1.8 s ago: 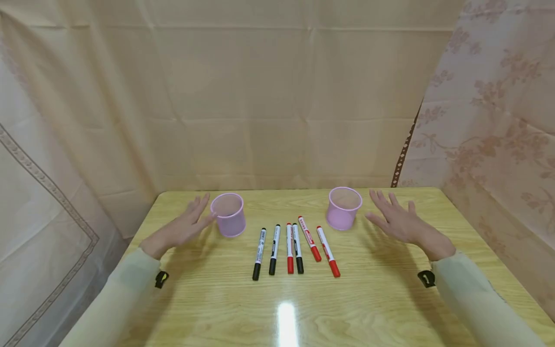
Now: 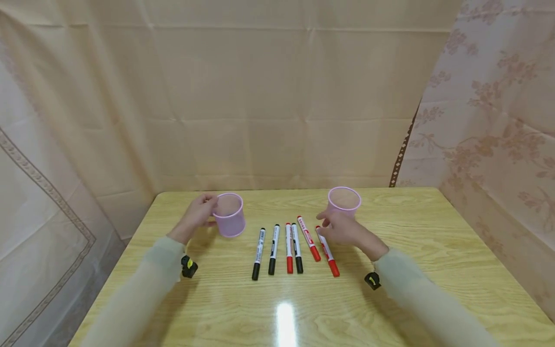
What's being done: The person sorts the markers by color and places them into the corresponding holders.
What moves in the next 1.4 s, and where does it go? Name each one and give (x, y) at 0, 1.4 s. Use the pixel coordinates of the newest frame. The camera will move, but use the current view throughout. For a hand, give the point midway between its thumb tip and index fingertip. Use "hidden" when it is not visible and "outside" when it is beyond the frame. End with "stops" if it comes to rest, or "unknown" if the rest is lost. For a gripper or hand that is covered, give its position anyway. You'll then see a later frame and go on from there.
right hand: (319, 224) (315, 235)

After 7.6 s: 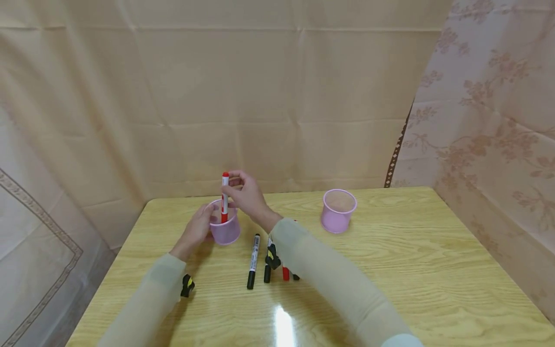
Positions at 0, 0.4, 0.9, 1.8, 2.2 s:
white marker with red cap: (225, 198) (223, 202) (223, 205) (221, 211) (221, 210)
right hand: (224, 183) (221, 188) (220, 190) (219, 195) (219, 194)

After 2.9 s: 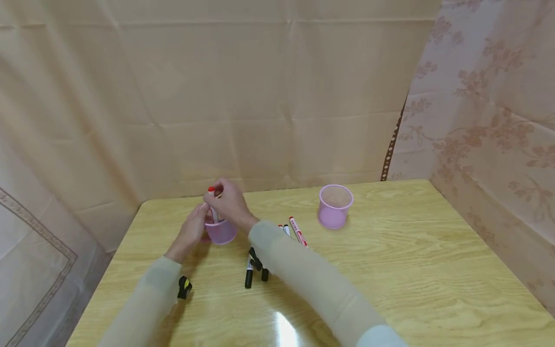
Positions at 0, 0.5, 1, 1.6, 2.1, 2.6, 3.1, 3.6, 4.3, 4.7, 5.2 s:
right hand: (210, 195) (209, 198) (210, 196) (210, 194) (208, 194) (213, 195) (213, 194) (225, 189) (263, 198) (288, 215) (295, 223)

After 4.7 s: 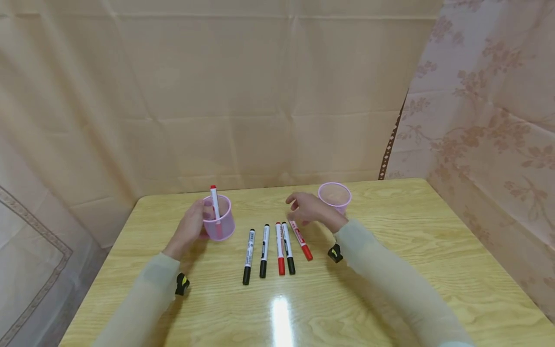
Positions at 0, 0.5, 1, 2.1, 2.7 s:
right hand: (288, 210) (295, 219) (293, 223) (294, 230) (295, 231)

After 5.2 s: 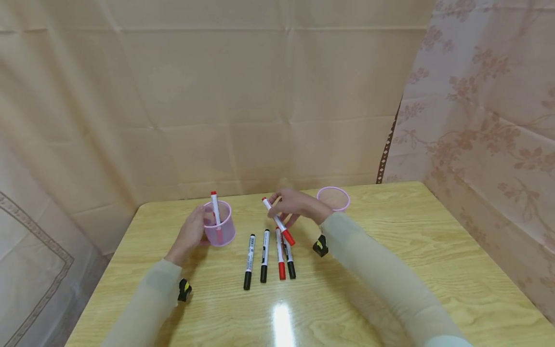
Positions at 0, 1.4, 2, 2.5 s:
white marker with red cap and red label: (278, 222) (249, 221) (232, 207) (226, 199)
right hand: (269, 212) (241, 208) (228, 191) (228, 183)

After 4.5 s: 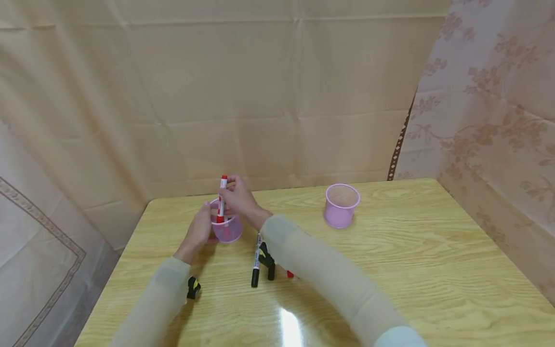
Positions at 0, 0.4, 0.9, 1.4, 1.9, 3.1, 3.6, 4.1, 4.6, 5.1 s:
white marker with red cap and red label: (222, 200) (221, 205) (221, 207) (219, 204) (220, 211) (221, 213) (220, 213) (220, 213) (226, 212) (226, 212)
right hand: (222, 186) (221, 190) (218, 194) (216, 195) (216, 198) (221, 202) (218, 206) (220, 203) (224, 195) (250, 214)

